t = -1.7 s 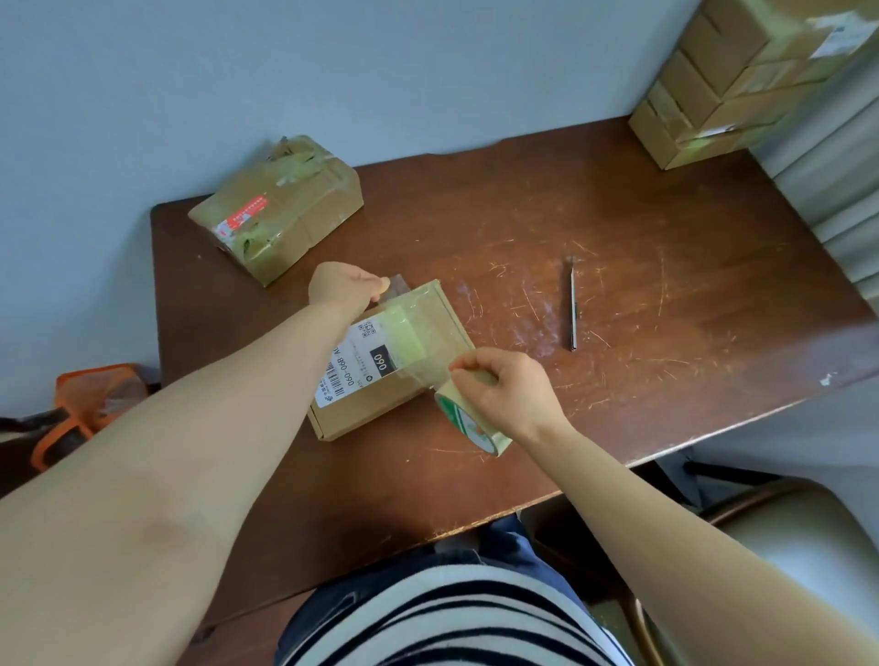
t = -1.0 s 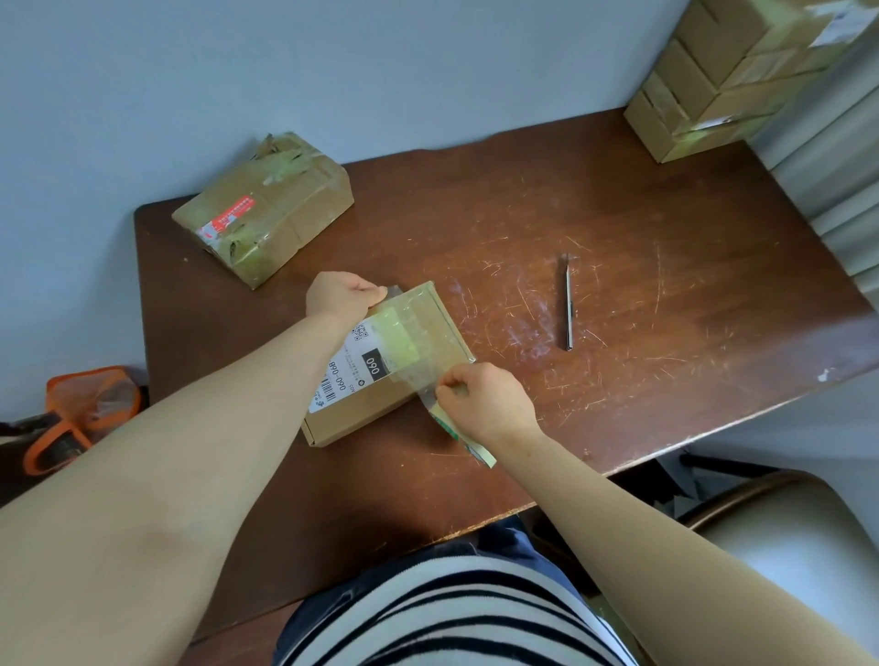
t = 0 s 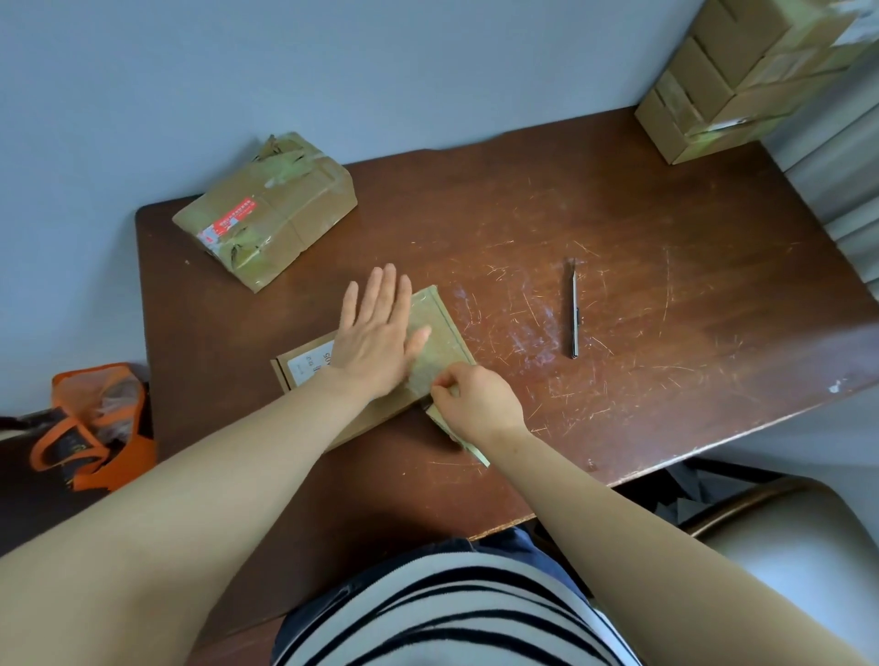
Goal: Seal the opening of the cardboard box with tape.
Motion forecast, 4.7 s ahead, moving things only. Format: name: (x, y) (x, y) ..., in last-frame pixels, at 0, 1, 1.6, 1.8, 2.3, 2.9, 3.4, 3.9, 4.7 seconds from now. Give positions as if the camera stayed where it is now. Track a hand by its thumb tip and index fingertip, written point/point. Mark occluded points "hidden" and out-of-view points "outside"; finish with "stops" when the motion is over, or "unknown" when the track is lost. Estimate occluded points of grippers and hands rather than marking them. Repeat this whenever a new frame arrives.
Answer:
flat cardboard box with white label: (385, 365) (375, 379) (358, 390) (373, 377) (377, 378) (365, 421) (359, 383) (366, 370) (365, 376)
roll of clear packing tape: (459, 433) (460, 434) (452, 366) (426, 350) (453, 378) (417, 341) (372, 323) (481, 431) (471, 423)
left hand: (423, 321)/(403, 277) (406, 314)/(382, 295) (397, 386)/(382, 304) (400, 367)/(369, 319) (412, 362)/(399, 277) (381, 354)/(366, 299) (410, 407)/(330, 328) (409, 411)/(333, 326) (438, 348)/(417, 301)
right hand: (447, 385)/(436, 389) (443, 378)/(446, 376) (422, 313)/(426, 295) (396, 292)/(393, 262) (420, 325)/(429, 284) (414, 330)/(400, 275) (358, 300)/(339, 274) (441, 394)/(435, 403) (457, 390)/(453, 403)

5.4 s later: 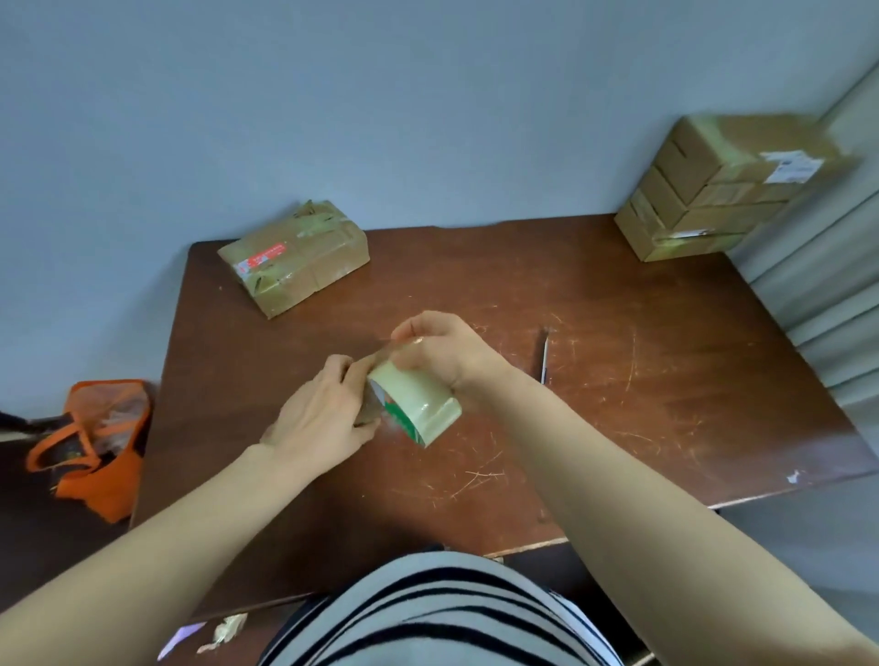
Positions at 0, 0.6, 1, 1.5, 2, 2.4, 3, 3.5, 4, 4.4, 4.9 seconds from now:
flat cardboard box with white label: (357, 391) (346, 391) (346, 422) (360, 409) (361, 405) (360, 401) (361, 366) (361, 363) stops
roll of clear packing tape: (413, 401) (404, 402) (382, 361) (371, 351) (444, 486) (437, 482) (421, 452) (418, 443) (424, 438) (421, 442) (429, 483)
silver utility knife: (544, 358) (544, 358) (544, 358) (544, 358) (544, 358) (544, 358) (544, 358) (544, 358) (545, 355) (427, 321) (394, 337)
left hand: (387, 416)/(373, 347) (372, 374)/(360, 317) (353, 354)/(347, 316) (395, 438)/(337, 351) (390, 450)/(340, 352) (404, 399)/(368, 330) (442, 376)/(417, 326) (442, 383)/(433, 332) (423, 375)/(405, 406) (414, 398)/(426, 403) (412, 425)/(420, 451)
right hand: (396, 354)/(391, 343) (385, 339)/(380, 342) (375, 317)/(380, 303) (353, 326)/(354, 304) (415, 435)/(406, 442) (410, 434)/(405, 450) (409, 427)/(434, 394) (420, 412)/(445, 391) (544, 376)/(558, 356) (421, 339)/(427, 360) (395, 353)/(398, 364)

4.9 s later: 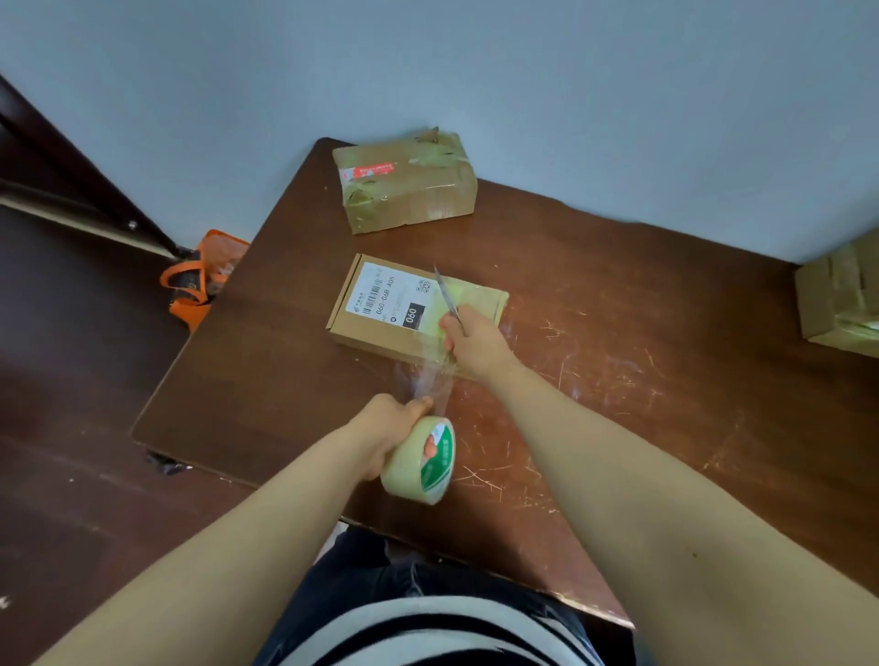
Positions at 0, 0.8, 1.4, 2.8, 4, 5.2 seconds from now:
roll of clear packing tape: (419, 460) (423, 448) (407, 442) (381, 440) (504, 348) (519, 351)
silver utility knife: (449, 302) (457, 370) (453, 379) hidden (559, 430) (559, 430)
left hand: (429, 397)/(426, 426) (433, 398)/(429, 414) (418, 395)/(417, 410) (387, 387)/(386, 403) (513, 292)/(517, 287) (529, 283)/(536, 293)
right hand: (446, 318)/(445, 332) (481, 364)/(494, 388) (503, 373)/(480, 383) (429, 363)/(414, 311) (536, 299)/(529, 306) (561, 296)/(553, 295)

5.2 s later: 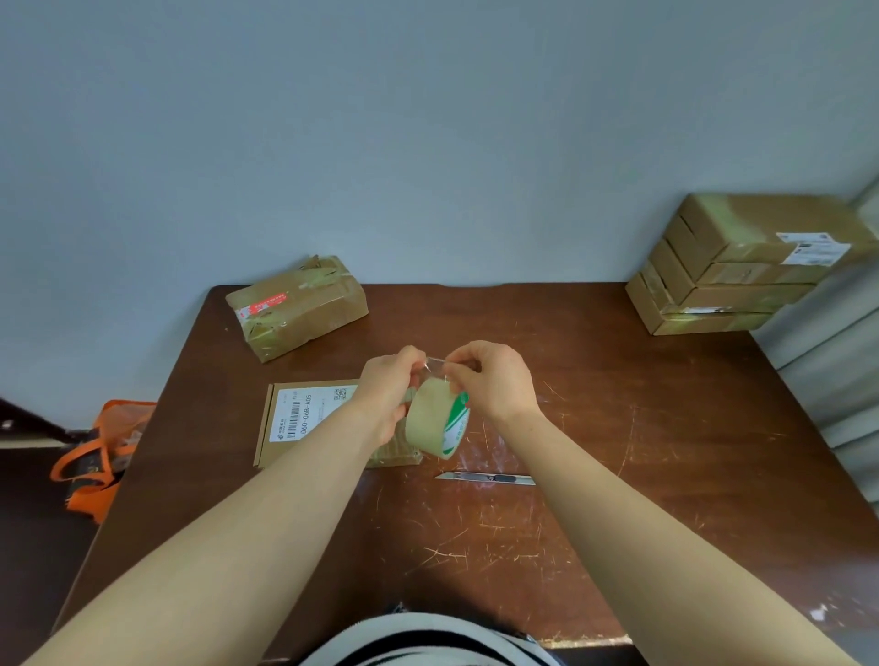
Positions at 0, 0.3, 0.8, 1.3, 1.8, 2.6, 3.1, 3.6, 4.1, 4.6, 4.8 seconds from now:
flat cardboard box with white label: (336, 420) (336, 420) (336, 420) (336, 420) (336, 420) (344, 422) (347, 419) (348, 423) (398, 350) (559, 311) (588, 316)
roll of clear packing tape: (437, 417) (436, 417) (463, 414) (473, 390) (478, 404) (499, 414) stops
left hand: (422, 359)/(429, 365) (412, 365)/(387, 347) (445, 373)/(445, 374) (440, 379)/(393, 324) (421, 401)/(413, 390) (320, 427)/(314, 402) (302, 421)/(260, 393) (290, 420)/(266, 415) (330, 340)/(335, 327) (486, 328)/(481, 276) (529, 325)/(514, 276)
right hand: (450, 361)/(444, 363) (453, 361)/(452, 369) (454, 366)/(455, 372) (479, 354)/(472, 359) (513, 385)/(506, 390) (450, 408)/(435, 393) (347, 435)/(363, 391) (365, 406)/(382, 377) (461, 320)/(464, 336) (651, 300)/(640, 296) (693, 306)/(673, 305)

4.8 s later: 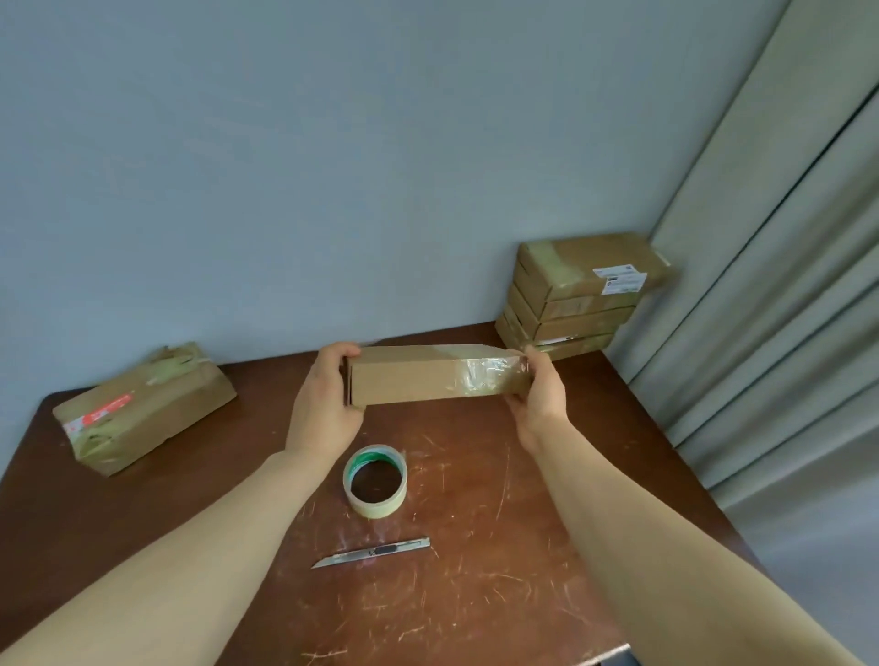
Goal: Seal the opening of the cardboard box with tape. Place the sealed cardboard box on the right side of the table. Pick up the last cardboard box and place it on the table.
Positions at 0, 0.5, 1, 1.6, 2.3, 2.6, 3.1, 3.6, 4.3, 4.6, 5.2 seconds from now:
flat cardboard box with white label: (435, 373) (499, 327) (564, 253) (557, 253) (576, 242) stops
worn cardboard box with red sticker: (144, 408) (144, 408) (144, 408) (144, 408) (144, 408) (144, 408) (144, 408) (144, 408) (199, 456) (205, 512) (210, 518)
left hand: (374, 394)/(353, 349) (427, 313)/(420, 300) (550, 260)/(537, 231) (579, 256)/(545, 233) (493, 298)/(464, 273) (337, 357)/(316, 334) (150, 452)/(122, 441) (97, 470)/(24, 428) (157, 519)/(84, 477) (186, 577)/(89, 564) (213, 570)/(124, 593)
right hand: (519, 353)/(506, 352) (567, 353)/(582, 321) (641, 266)/(658, 259) (663, 261)/(650, 253) (575, 285)/(572, 260) (399, 355)/(389, 342) (271, 410)/(262, 405) (193, 386)/(238, 353) (209, 444)/(225, 397) (213, 497)/(219, 440) (208, 580)/(211, 551)

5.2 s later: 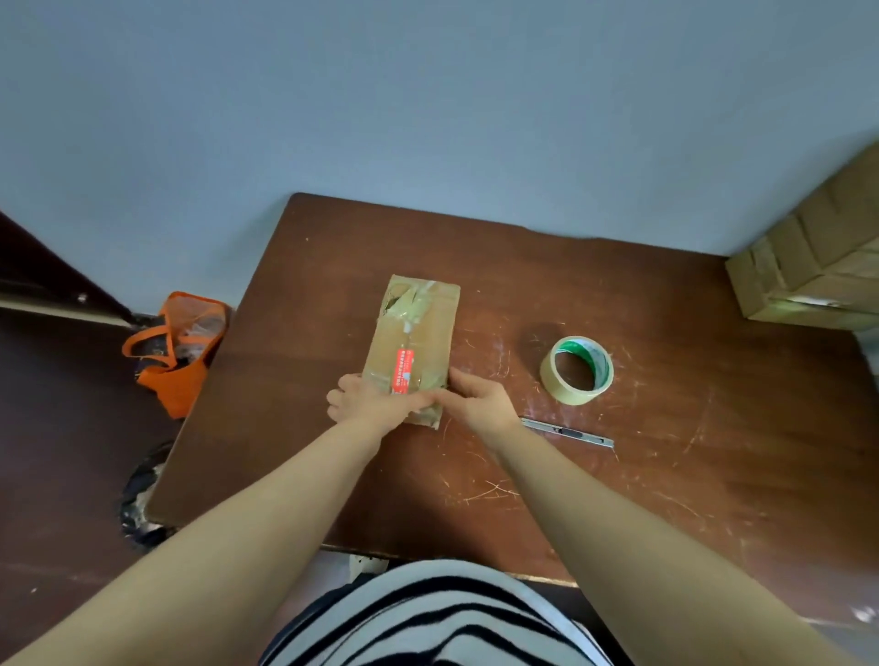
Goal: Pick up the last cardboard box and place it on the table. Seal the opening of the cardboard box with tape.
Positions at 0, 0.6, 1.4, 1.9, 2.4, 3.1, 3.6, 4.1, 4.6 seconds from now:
worn cardboard box with red sticker: (413, 347) (417, 347) (415, 347) (415, 348) (416, 350) (412, 353) (411, 366) stops
left hand: (440, 390)/(360, 378) (430, 389)/(362, 377) (427, 388)/(357, 379) (428, 394)/(365, 382) (418, 385)/(365, 377) (395, 377)/(365, 389) (349, 345)/(336, 339) (376, 324)/(372, 322) (375, 311)/(383, 328)
right hand: (435, 396)/(433, 374) (434, 392)/(446, 377) (437, 388)/(430, 391) (439, 394)/(440, 414) (438, 391)/(436, 410) (431, 392)/(437, 381) (411, 361)/(437, 318) stops

